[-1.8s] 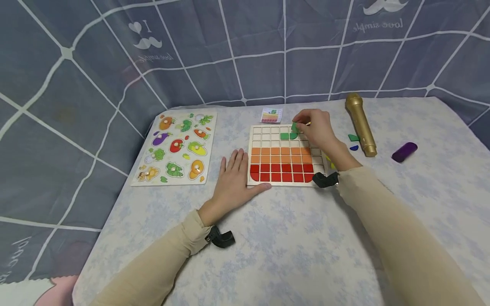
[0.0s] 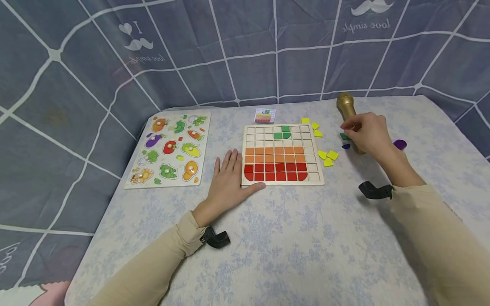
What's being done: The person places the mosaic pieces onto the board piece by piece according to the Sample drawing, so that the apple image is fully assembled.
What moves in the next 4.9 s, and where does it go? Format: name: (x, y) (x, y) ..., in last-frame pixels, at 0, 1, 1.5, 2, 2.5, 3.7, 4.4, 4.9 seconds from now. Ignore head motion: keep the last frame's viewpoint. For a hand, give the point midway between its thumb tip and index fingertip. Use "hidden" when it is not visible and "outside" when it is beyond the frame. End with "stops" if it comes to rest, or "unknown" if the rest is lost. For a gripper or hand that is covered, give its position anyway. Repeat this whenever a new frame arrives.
green rounded mosaic piece: (345, 136) (346, 135) (334, 139) (331, 139) (311, 123) (276, 127) stops
right hand: (341, 129) (343, 135) (331, 141) (327, 141) (308, 125) (274, 124) (281, 130) (300, 135)

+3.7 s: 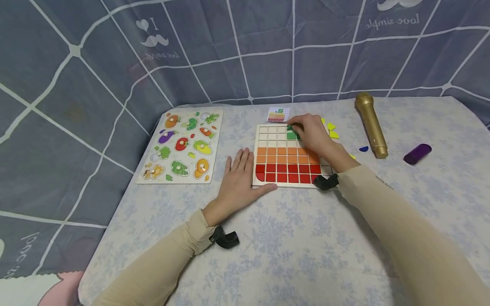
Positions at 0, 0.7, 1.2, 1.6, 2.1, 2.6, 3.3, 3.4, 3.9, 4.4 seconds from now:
blue semicircle mosaic piece: (364, 149) (364, 149) (364, 149) (364, 149) (364, 149) (365, 149) (366, 149) (367, 149) (357, 164) (355, 166)
right hand: (288, 124) (295, 130) (315, 136) (339, 143) (361, 145) (357, 146) (364, 149) (365, 152) (357, 167) (357, 168)

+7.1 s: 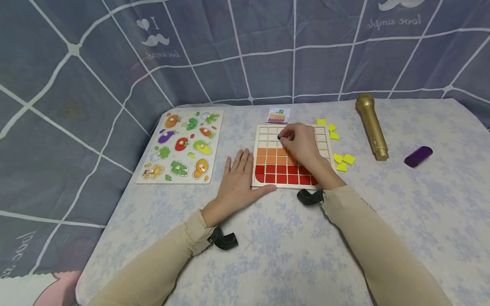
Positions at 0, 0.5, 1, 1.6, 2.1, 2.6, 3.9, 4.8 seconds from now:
yellow rounded mosaic piece: (332, 128) (332, 127) (332, 127) (327, 118) (272, 141) (262, 144) stops
right hand: (280, 135) (325, 121) (330, 126) (325, 117) (271, 135) (264, 140) (320, 122) (327, 123)

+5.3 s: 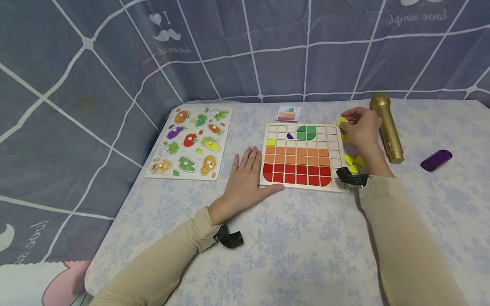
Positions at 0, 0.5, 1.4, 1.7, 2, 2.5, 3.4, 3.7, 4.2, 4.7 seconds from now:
yellow square mosaic piece: (341, 122) (302, 129) (280, 143) stops
yellow square mosaic piece: (345, 137) (345, 137) (345, 137) (345, 137) (345, 137) (345, 135) (330, 133) (308, 138) (291, 142) (291, 143)
right hand: (340, 119) (301, 124) (281, 138) (296, 130) (323, 122) (345, 136) (328, 129) (307, 135) (291, 140) (295, 135)

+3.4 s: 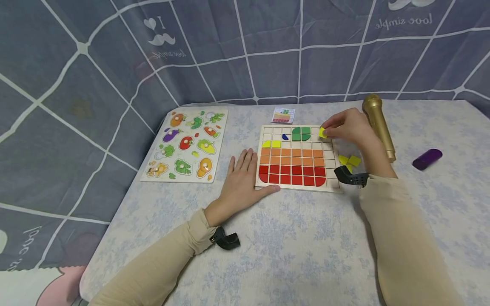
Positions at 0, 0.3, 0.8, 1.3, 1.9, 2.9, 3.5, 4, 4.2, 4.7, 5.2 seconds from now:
yellow square mosaic piece: (323, 133) (302, 139) (286, 144) stops
yellow square mosaic piece: (343, 160) (343, 160) hidden hidden (343, 160) (323, 147) (296, 142) stops
right hand: (321, 130) (301, 137) (286, 142) (289, 137) (338, 152) (324, 142) (297, 138) (295, 139) (294, 139) (286, 143) (292, 138)

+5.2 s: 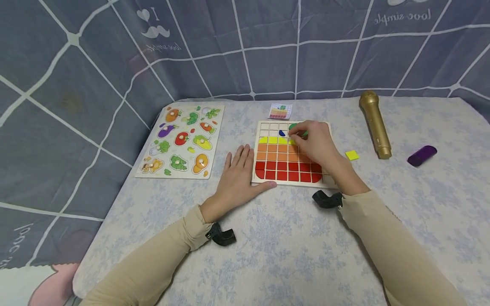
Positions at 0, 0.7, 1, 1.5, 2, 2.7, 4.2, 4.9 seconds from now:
yellow square mosaic piece: (352, 155) (349, 156) (350, 156) (338, 150) (310, 144) (303, 141) stops
yellow rounded mosaic piece: (344, 165) (344, 165) (344, 165) (344, 165) hidden hidden (343, 165) (332, 137)
right hand: (289, 135) (347, 155) (349, 156) (334, 150) (307, 145) (305, 143) (342, 167) (333, 136)

